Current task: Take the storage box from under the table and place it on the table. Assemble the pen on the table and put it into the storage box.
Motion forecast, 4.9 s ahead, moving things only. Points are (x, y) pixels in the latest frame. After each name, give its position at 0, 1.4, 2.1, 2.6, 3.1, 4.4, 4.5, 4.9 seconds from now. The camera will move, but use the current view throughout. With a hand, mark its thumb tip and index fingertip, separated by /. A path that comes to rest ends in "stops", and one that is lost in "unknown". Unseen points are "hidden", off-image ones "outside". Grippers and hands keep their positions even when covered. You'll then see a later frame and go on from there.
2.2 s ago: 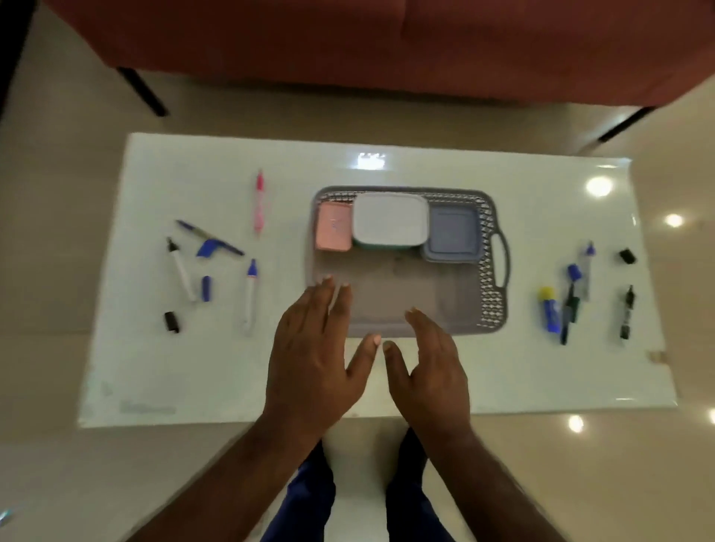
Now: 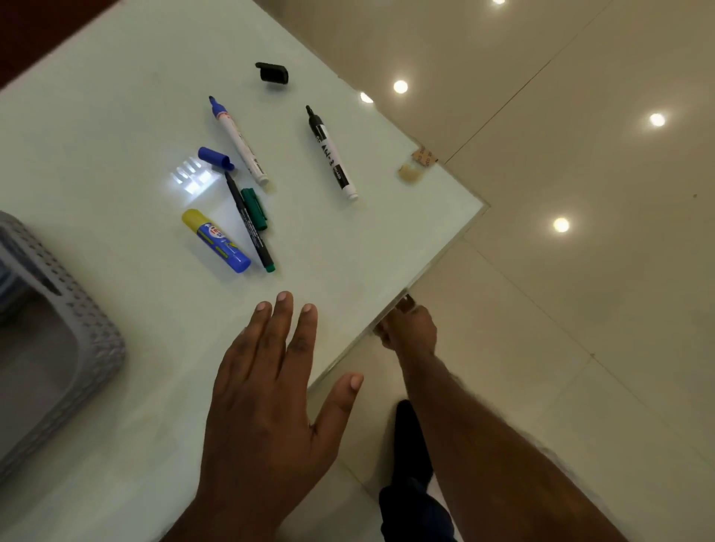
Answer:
gray basket tray with containers: (45, 346) (45, 346) outside outside outside stops
left hand: (345, 376)/(305, 311) outside outside outside outside outside outside outside
right hand: (390, 313)/(392, 318) (68, 363)/(82, 354) outside outside outside outside outside outside

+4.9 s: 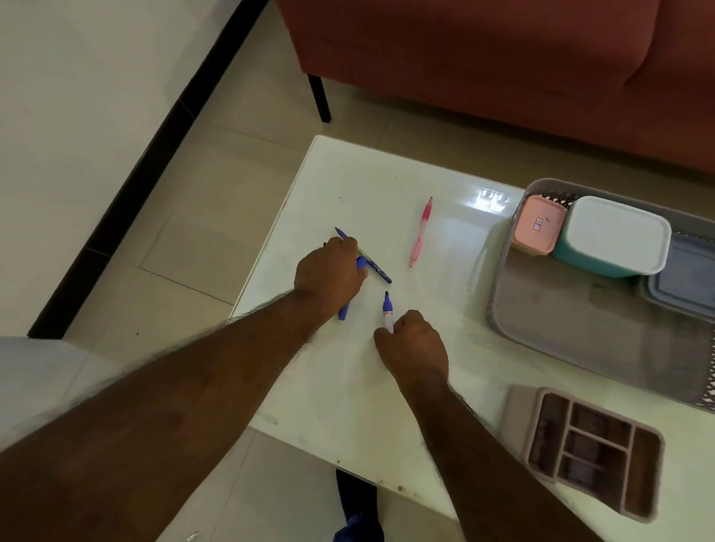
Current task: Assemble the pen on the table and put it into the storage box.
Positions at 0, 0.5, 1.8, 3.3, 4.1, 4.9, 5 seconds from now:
white marker with blue tip: (389, 321) (408, 337) (508, 388) (576, 405) (558, 402) stops
blue marker cap: (361, 263) (374, 252) (488, 349) (589, 393) (572, 398) stops
left hand: (366, 264)/(350, 243) (374, 253)/(378, 246) (490, 340)/(490, 328) (584, 406)/(590, 382) (532, 380)/(527, 358) (316, 278)/(307, 282) (310, 270)/(301, 274)
right hand: (383, 329)/(396, 331) (400, 340)/(410, 347) (506, 378)/(505, 390) (583, 409)/(579, 388) (622, 432)/(648, 401) (362, 319)/(366, 302) (345, 314)/(349, 299)

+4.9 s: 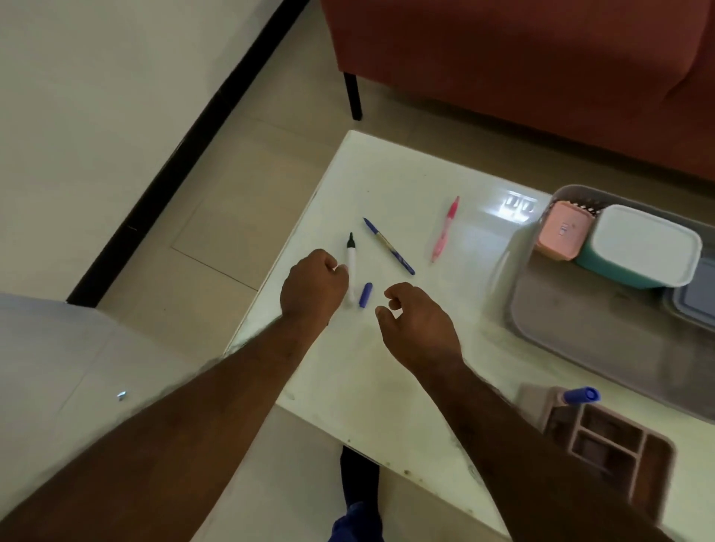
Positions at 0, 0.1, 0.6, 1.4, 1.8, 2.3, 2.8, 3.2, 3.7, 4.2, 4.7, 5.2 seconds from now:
white marker with black tip: (351, 268) (351, 268) (349, 267) (404, 283) (434, 300) (467, 311) (514, 310) (653, 394) (586, 441) (555, 413) (558, 406) (558, 406)
black marker cap: (326, 315) (326, 315) (320, 317) (454, 252) (462, 283) (500, 301) (548, 302) outside (604, 443) (569, 407) (576, 394) (576, 394)
left hand: (341, 264)/(332, 268) (335, 257)/(326, 260) (355, 253)/(335, 253) (412, 279)/(409, 273) (450, 295)/(444, 287) (483, 310)/(472, 307) (531, 316)/(513, 304) (648, 357)/(619, 349) (619, 377)/(583, 383) (590, 375)/(560, 381) (565, 371)/(531, 361) (404, 279)/(384, 260)
right hand: (382, 305)/(387, 290) (365, 299)/(371, 287) (312, 310)/(319, 298) (463, 248)/(467, 242) (478, 274)/(481, 265) (514, 292)/(515, 285) (572, 292)/(565, 287) (699, 374)/outside (594, 453)/(602, 430) (558, 421)/(583, 411) (543, 435)/(579, 434) (437, 322)/(440, 291)

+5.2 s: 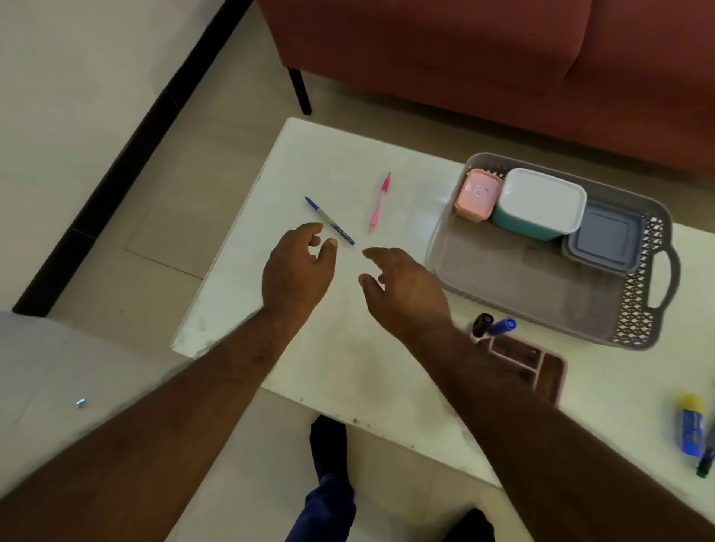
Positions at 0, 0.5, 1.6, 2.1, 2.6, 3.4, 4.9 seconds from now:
blue ballpoint pen: (330, 220) (328, 219) (347, 264) (368, 275) (388, 283) (419, 278) (515, 336)
slim blue pen cap: (311, 263) (311, 259) (297, 236) (336, 238) (369, 259) (416, 256) (519, 326)
left hand: (333, 238)/(317, 225) (323, 256)/(307, 237) (287, 227)/(290, 228) (328, 225)/(329, 228) (360, 245)/(362, 242) (397, 243)/(408, 242) (454, 440)/(402, 323)
right hand: (362, 272)/(366, 247) (336, 250)/(339, 227) (355, 291)/(348, 278) (377, 280)/(382, 300) (398, 289)/(400, 307) (421, 271)/(413, 278) (519, 334)/(521, 321)

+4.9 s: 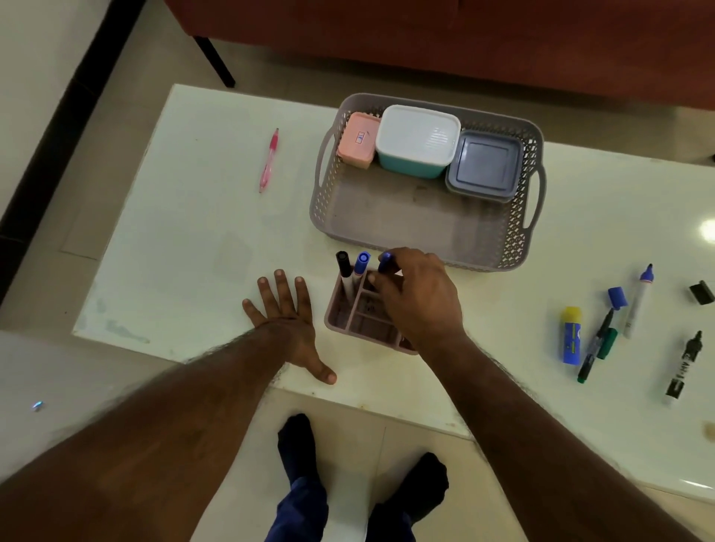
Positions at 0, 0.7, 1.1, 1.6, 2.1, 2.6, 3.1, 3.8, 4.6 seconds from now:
blue ballpoint pen: (382, 272) (410, 284) stops
slim blue pen cap: (385, 262) (422, 280) stops
blue glue stick with yellow cap: (571, 335) (571, 335) (553, 311) (400, 292) (375, 302) (378, 306) (387, 313) stops
left hand: (341, 380)/(290, 277) (346, 383)/(292, 279) (346, 387)/(293, 279) (342, 383)/(291, 278) (339, 382)/(292, 277) (342, 381)/(293, 275) (342, 380)/(295, 276) (471, 444)/(459, 408) (614, 330)/(596, 300)
right hand: (378, 268)/(384, 255) (575, 320)/(588, 312) (545, 311)/(559, 309) (397, 287)/(415, 261) (372, 307)/(375, 291) (371, 307)/(378, 286) (383, 320)/(394, 301) (594, 350)/(599, 345) (644, 318)/(652, 319)

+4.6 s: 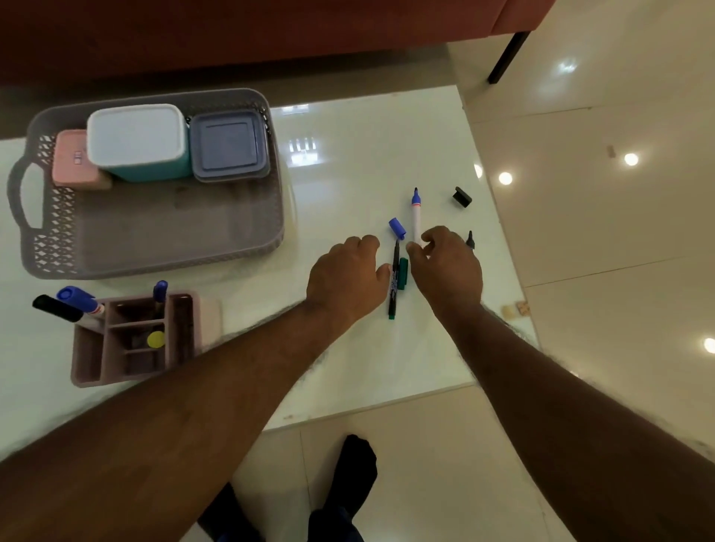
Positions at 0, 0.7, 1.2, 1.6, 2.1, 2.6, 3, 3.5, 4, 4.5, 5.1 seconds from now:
white marker with blue tip: (417, 220) (446, 227) (423, 226) (407, 234) (381, 224) (244, 254) (76, 299) (75, 349) (78, 340) (81, 333) (81, 333)
blue marker cap: (398, 228) (403, 223) (381, 196) (380, 212) (363, 198) (255, 208) (83, 265) (62, 339) (62, 330) (61, 321) (61, 321)
left hand: (390, 260)/(372, 238) (393, 224)/(403, 215) (378, 200)/(388, 193) (373, 213)/(385, 198) (346, 194)/(358, 170) (169, 140)/(188, 146) (39, 216)/(30, 185) outside (22, 266)/outside (248, 262)/(215, 169) (381, 293)/(361, 234)
right hand: (411, 239)/(425, 236) (447, 240)/(450, 239) (440, 235)/(434, 239) (420, 240)/(419, 246) (382, 223)/(380, 249) (222, 253)/(233, 250) (56, 294)/(72, 276) (51, 350)/(66, 335) (70, 328)/(80, 301) (383, 247)/(388, 244) (468, 259)/(474, 253)

